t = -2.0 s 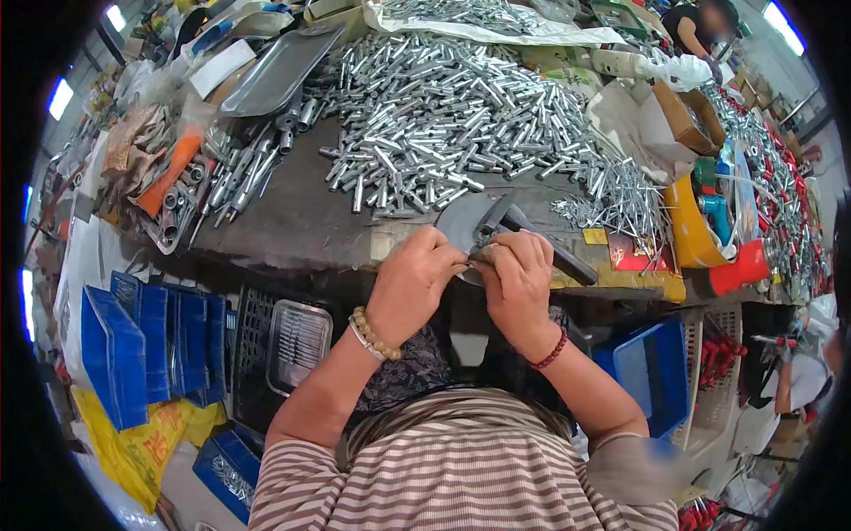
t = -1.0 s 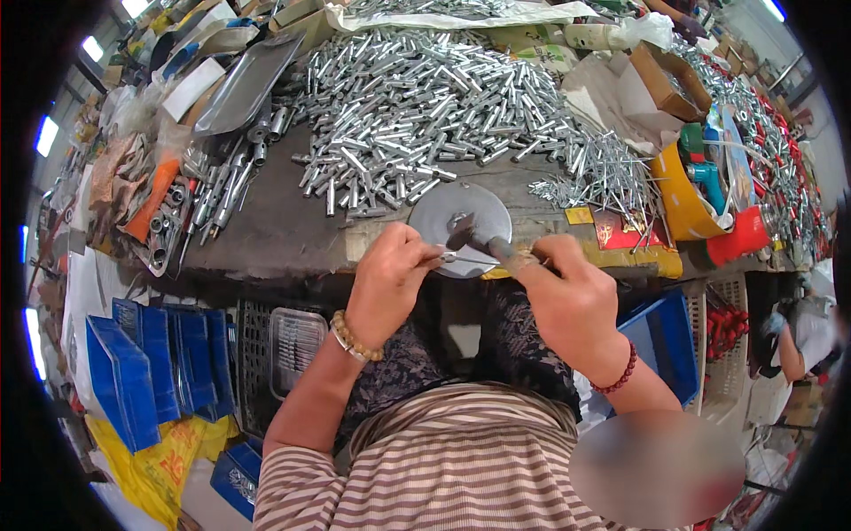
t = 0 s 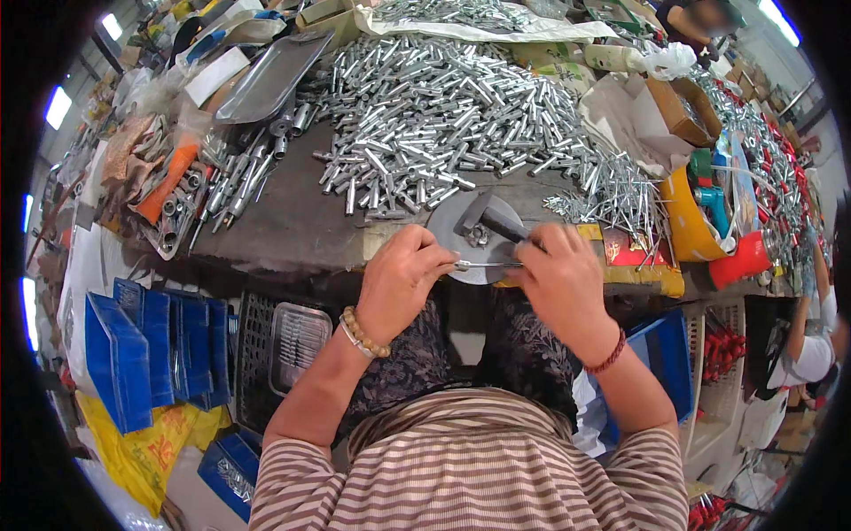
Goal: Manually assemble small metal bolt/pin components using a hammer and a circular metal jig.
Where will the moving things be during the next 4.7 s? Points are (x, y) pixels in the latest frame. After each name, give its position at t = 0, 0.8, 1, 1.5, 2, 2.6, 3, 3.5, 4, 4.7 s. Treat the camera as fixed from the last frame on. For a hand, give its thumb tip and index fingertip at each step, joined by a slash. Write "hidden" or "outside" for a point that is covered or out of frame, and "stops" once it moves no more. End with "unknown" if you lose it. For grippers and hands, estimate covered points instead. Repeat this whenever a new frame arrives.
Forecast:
silver socket with thin rod attached: (468, 264) (446, 280) (351, 308) (305, 369) hidden hidden hidden hidden hidden hidden
left hand: (448, 268)/(448, 259) (446, 291)/(419, 255) (350, 311)/(326, 292) (306, 366)/(297, 364) (262, 367)/(261, 366) (368, 211)/(358, 195) (380, 231)/(386, 216) (485, 261)/(488, 249) (480, 255)/(471, 243) (477, 262)/(473, 255)
right hand: (523, 268)/(522, 254) (465, 337)/(461, 318) (471, 342)/(461, 302) (473, 348)/(464, 313) (452, 360)/(446, 340) (470, 352)/(467, 327) (617, 221)/(619, 215) (622, 220)/(633, 208) (530, 250)/(531, 241) (541, 269)/(541, 260)

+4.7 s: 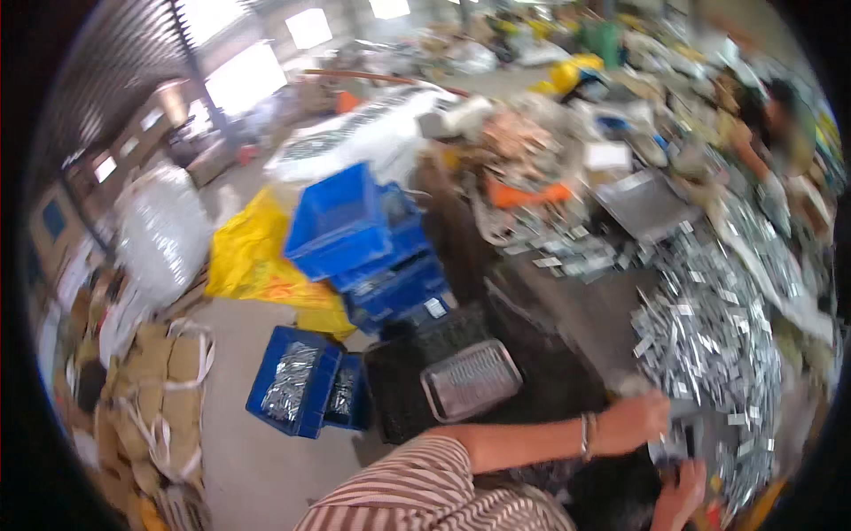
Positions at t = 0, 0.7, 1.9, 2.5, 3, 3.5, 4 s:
dark-handled hammer: (690, 446) (690, 446) (690, 446) (690, 446) (690, 446) (688, 428) (668, 456)
left hand: (650, 433)/(651, 427) (637, 422)/(646, 414) stops
right hand: (672, 467)/(678, 460) (662, 461)/(666, 454) (706, 436)/(713, 436) (658, 441)/(666, 437) (657, 438)/(663, 435) (681, 444)/(691, 432) (662, 479)/(673, 455)

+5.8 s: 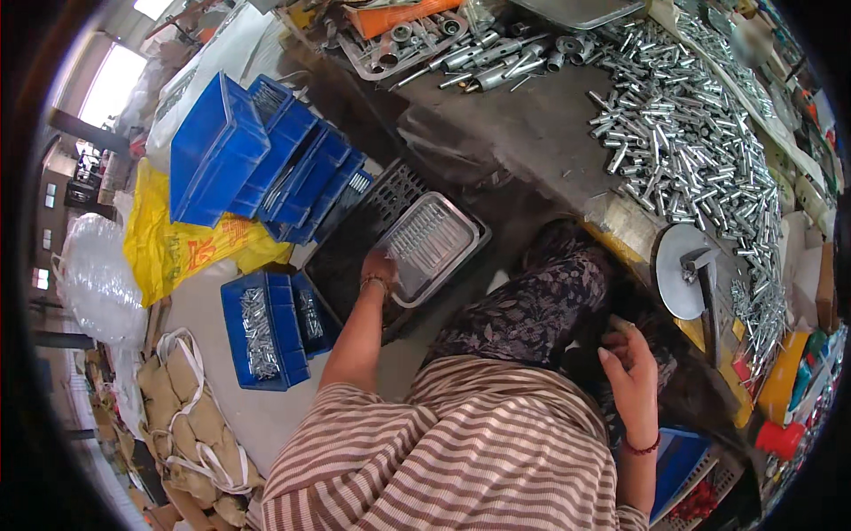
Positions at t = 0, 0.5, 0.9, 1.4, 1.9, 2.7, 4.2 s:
silver cylindrical socket: hidden hidden hidden hidden (675, 272) (659, 277) (655, 282)
left hand: (390, 256)/(389, 257) (416, 253)/(411, 247) (512, 157)/(507, 150) (612, 157)/(608, 128) (668, 281)/(676, 265) (651, 282)/(656, 274) (644, 282)/(654, 274)
right hand: (603, 356)/(615, 323) (603, 359)/(610, 335) (600, 350)/(607, 330) (712, 355)/(723, 346) (754, 357)/(763, 350) (710, 339)/(714, 335) (732, 325)/(737, 321)

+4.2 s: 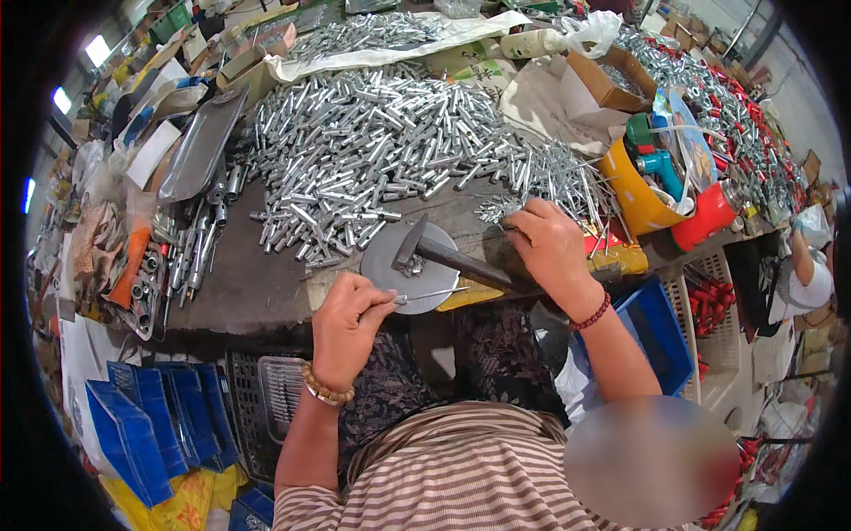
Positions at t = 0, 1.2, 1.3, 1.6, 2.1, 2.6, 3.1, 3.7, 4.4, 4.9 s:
silver cylindrical socket: (396, 299) (404, 296) (404, 296) (403, 295) (402, 296) (400, 296) (392, 299) (383, 307) (287, 433) hidden
thin metal rod: (437, 293) (417, 294) (416, 294) (426, 293) (440, 291) (436, 290) (426, 313) (405, 344) hidden hidden
left hand: (388, 309)/(388, 296) (395, 305)/(391, 298) (394, 304)/(391, 297) (392, 303)/(388, 296) (393, 303)/(392, 294) (391, 303)/(391, 292) (393, 305)/(385, 279) (391, 330)/(362, 300) (294, 428)/(289, 427) (306, 418)/(296, 418)
right hand: (512, 235)/(511, 228) (421, 285)/(401, 254) (423, 287)/(405, 256) (413, 295)/(386, 271) (485, 278)/(472, 252) (481, 295)/(458, 271) (452, 324)/(458, 315) (418, 365)/(416, 350) (434, 369)/(422, 354) (441, 367)/(430, 353)

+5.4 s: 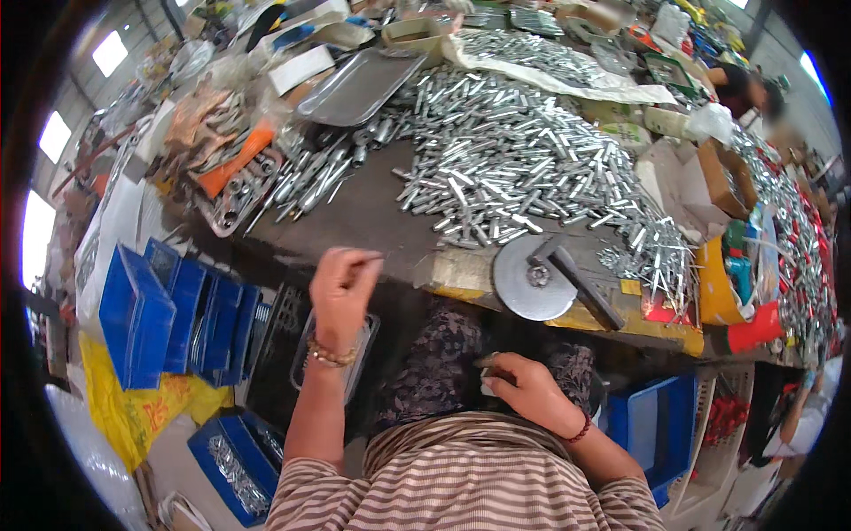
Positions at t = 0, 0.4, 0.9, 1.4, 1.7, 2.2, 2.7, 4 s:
silver cylindrical socket: hidden (431, 236) (500, 288) (498, 290) (498, 291) (502, 289) (502, 297) hidden
thin metal rod: hidden hidden hidden (575, 304) (527, 300) (526, 296) (536, 302) hidden
left hand: (367, 264)/(365, 263) (440, 245)/(438, 237) (499, 295)/(493, 284) (495, 295)/(492, 285) (493, 297)/(494, 286) (493, 292)/(496, 284) (494, 302)/(497, 290) (518, 286)/(510, 280)
right hand: (488, 383)/(484, 364) (563, 346)/(565, 331) (645, 280)/(657, 259) (591, 318)/(594, 305) (548, 313)/(551, 306) (546, 308)/(549, 302) (579, 289)/(584, 283) (562, 265)/(561, 238)

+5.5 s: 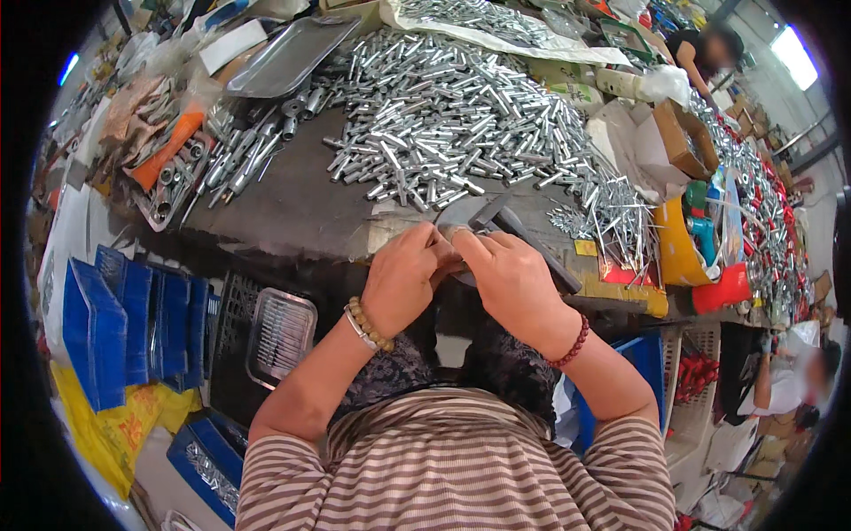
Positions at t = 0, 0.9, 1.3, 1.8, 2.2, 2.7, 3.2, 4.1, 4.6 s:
dark-handled hammer: (525, 235) (512, 263) (517, 254) stops
silver cylindrical socket: hidden (459, 261) (458, 265) (449, 269) (343, 288) (275, 368) hidden hidden hidden
thin metal rod: hidden (489, 269) (486, 280) (458, 312) (361, 330) hidden hidden hidden hidden
silver cylindrical socket: hidden hidden hidden hidden hidden hidden hidden (389, 189) (410, 218)
left hand: (449, 265)/(448, 257) (445, 265)/(451, 256) (445, 269)/(453, 253) (438, 287)/(419, 247) (347, 309)/(325, 287) (276, 373)/(271, 376) (274, 374)/(273, 374) (409, 196)/(390, 186) (409, 233)/(403, 217)
right hand: (474, 265)/(461, 238) (526, 293)/(515, 269) (508, 295)/(512, 284) (461, 337)/(466, 319) (453, 345)/(447, 311) (445, 348)/(438, 323) (444, 351)/(436, 332) (449, 361)/(444, 340) (572, 265)/(576, 249)

